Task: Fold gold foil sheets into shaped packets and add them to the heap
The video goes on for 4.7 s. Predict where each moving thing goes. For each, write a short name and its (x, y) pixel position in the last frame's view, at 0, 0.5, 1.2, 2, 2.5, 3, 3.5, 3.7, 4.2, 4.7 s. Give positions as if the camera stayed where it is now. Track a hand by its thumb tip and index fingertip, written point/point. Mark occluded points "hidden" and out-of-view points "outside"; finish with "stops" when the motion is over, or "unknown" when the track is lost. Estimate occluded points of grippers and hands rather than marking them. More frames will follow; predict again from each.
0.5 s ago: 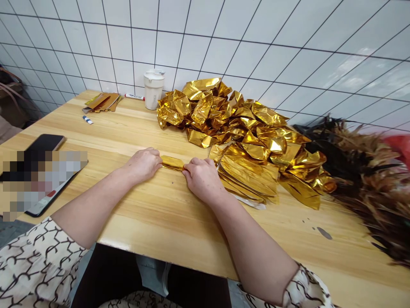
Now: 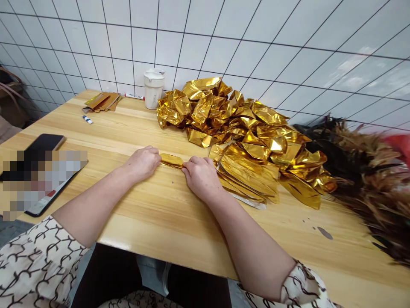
left hand: (158, 160)/(156, 165) (157, 160)/(155, 163) (156, 160)/(153, 161) (156, 160)/(153, 161) (156, 160)/(153, 161) (156, 160)/(153, 162) (155, 160)/(153, 161) (155, 159)/(154, 161) (154, 158)/(155, 161) (155, 156)/(155, 157)

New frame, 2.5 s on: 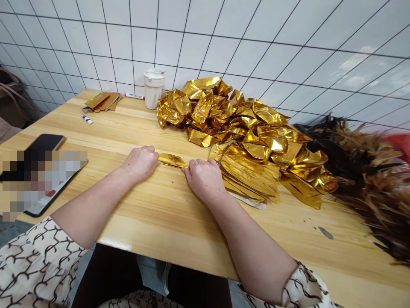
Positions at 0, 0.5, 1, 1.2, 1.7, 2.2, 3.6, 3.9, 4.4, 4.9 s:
left hand: (156, 160)/(153, 161) (156, 159)/(153, 162) (156, 160)/(153, 161) (155, 159)/(154, 161) (154, 158)/(155, 161) (155, 156)/(155, 157) (158, 152)/(157, 157) stops
right hand: (185, 168)/(189, 168) (184, 167)/(189, 168) (184, 167)/(189, 168) (183, 166)/(189, 167) (183, 165)/(187, 164) (187, 164)/(184, 162) (187, 163)/(181, 159) stops

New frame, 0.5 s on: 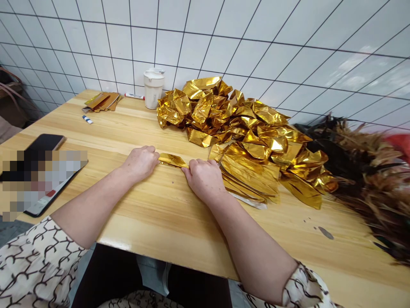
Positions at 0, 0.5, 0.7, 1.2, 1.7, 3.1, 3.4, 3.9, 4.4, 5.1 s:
right hand: (184, 167)/(189, 168) (183, 167)/(189, 168) (183, 166)/(189, 167) (183, 165)/(187, 164) (187, 164)/(184, 162) (187, 163)/(181, 159) (186, 164)/(180, 160) (185, 164)/(179, 160) (183, 164)/(179, 160) (185, 167)/(177, 168)

